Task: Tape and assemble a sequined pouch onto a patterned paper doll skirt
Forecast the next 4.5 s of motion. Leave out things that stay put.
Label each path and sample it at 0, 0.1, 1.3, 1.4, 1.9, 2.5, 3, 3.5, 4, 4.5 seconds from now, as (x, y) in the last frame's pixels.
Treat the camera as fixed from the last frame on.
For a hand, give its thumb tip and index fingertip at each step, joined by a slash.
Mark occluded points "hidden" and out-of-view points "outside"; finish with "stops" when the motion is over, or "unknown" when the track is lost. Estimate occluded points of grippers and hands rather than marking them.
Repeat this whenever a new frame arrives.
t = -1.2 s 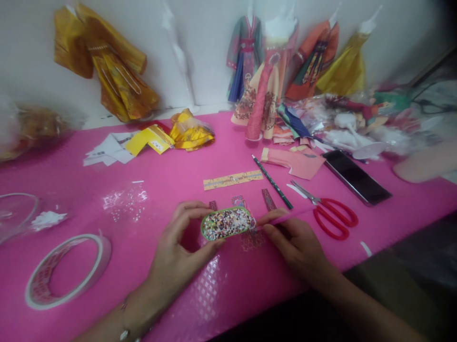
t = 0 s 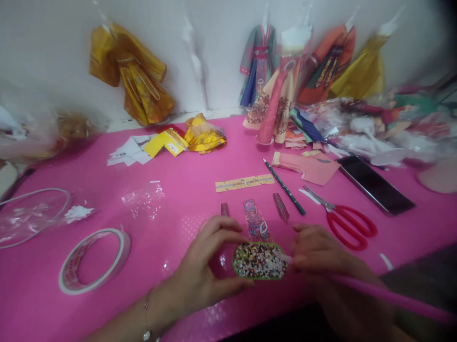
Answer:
green oval tray of sequins: (260, 261) (260, 265) (263, 278) (263, 278) (262, 266) (237, 223) stops
pink sequin picker pen: (371, 292) (369, 303) (327, 299) (327, 299) (347, 278) (327, 225) (301, 222) (296, 224) stops
left hand: (253, 284)/(249, 245) (255, 289)/(252, 248) (259, 298)/(262, 261) (260, 298)/(263, 261) (256, 283)/(257, 249) (231, 233)/(227, 216) (228, 229)/(224, 213) (229, 230)/(226, 215) stops
right hand: (302, 273)/(296, 271) (297, 274)/(288, 275) (269, 279)/(260, 284) (270, 279)/(261, 283) (288, 271)/(277, 270) (297, 230)/(288, 228) (278, 229)/(271, 230) (275, 230)/(268, 230) stops

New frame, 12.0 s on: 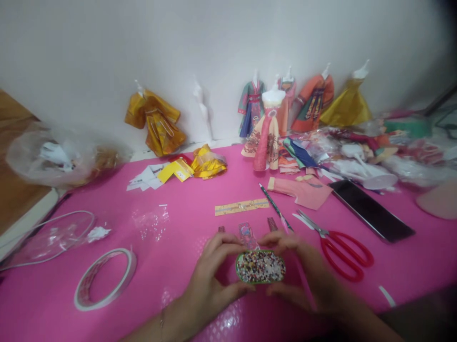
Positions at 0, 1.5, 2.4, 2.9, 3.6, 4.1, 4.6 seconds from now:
green oval tray of sequins: (260, 267) (262, 274) stops
pink sequin picker pen: (300, 267) (304, 274) stops
left hand: (258, 289)/(251, 254) (254, 306)/(244, 266) (228, 275)/(241, 270) (238, 288)/(245, 266) (240, 292)/(247, 271) (238, 293)/(243, 267) (240, 295)/(247, 273)
right hand: (268, 295)/(275, 259) (267, 295)/(283, 275) (268, 300)/(284, 279) (271, 299)/(280, 278) (266, 303)/(280, 280) stops

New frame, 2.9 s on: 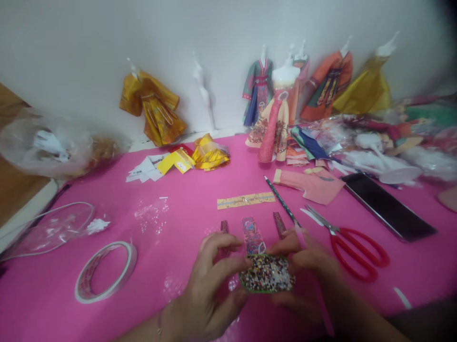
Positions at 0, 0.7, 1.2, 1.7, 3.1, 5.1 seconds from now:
green oval tray of sequins: (267, 274) (267, 275) (266, 275) (266, 275) (266, 276) (270, 288)
pink sequin picker pen: (313, 277) (313, 279) (313, 279) (313, 278) (313, 280) (366, 323)
left hand: (242, 288)/(250, 265) (244, 292)/(252, 270) (243, 293)/(248, 265) (244, 295)/(252, 271) (247, 293)/(253, 269) (264, 310)/(259, 269)
right hand: (278, 300)/(288, 278) (272, 303)/(288, 280) (271, 297)/(289, 279) (275, 302)/(289, 281) (271, 296)/(290, 281) (326, 311)/(288, 291)

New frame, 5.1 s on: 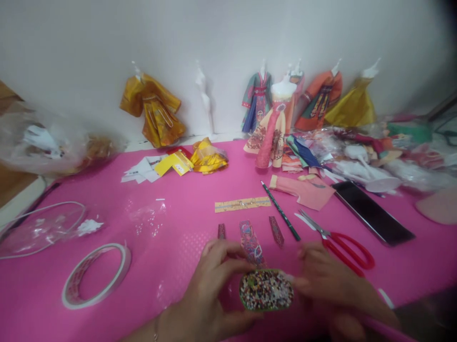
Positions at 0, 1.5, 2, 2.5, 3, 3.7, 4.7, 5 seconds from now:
green oval tray of sequins: (266, 290) (263, 300) (261, 276) (234, 236) (237, 238) stops
pink sequin picker pen: (353, 315) (326, 314) (332, 268) (295, 240) (285, 246) stops
left hand: (260, 312)/(256, 270) (259, 313)/(259, 280) (256, 293)/(252, 262) (232, 248)/(224, 231) (235, 249)/(227, 232) (238, 252)/(229, 233) stops
right hand: (319, 307)/(284, 290) (276, 300)/(259, 295) (286, 275)/(282, 273) (273, 251)/(270, 246) (263, 255)/(260, 250) stops

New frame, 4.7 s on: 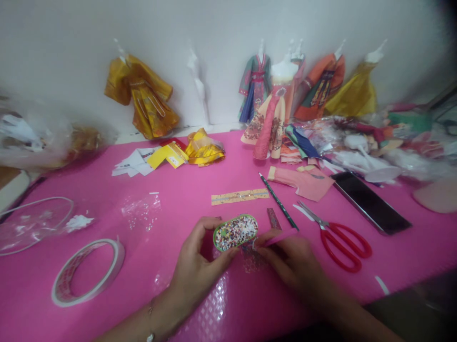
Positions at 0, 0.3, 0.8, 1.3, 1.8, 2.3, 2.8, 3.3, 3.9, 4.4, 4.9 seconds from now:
green oval tray of sequins: (236, 233) (235, 233) (235, 233) (249, 253) (259, 270) (257, 273) (261, 276) (261, 282) stops
pink sequin picker pen: (282, 237) (283, 237) (309, 232) (333, 254) (342, 300) (302, 273) (304, 275) stops
left hand: (236, 246)/(227, 227) (236, 246)/(226, 227) (236, 245)/(227, 229) (251, 270)/(243, 246) (257, 294)/(250, 257) (258, 303)/(247, 258) (257, 310)/(247, 250) (264, 328)/(254, 278) (261, 322)/(248, 279) (260, 327)/(249, 278) (227, 290)/(246, 282)
right hand: (261, 248)/(257, 247) (261, 246)/(257, 244) (283, 237)/(279, 233) (294, 255)/(300, 248) (287, 279)/(286, 283) (277, 316)/(273, 257) (258, 286)/(278, 267) (260, 290)/(278, 272) (261, 305)/(279, 275) (259, 309)/(279, 276) (262, 308)/(279, 277)

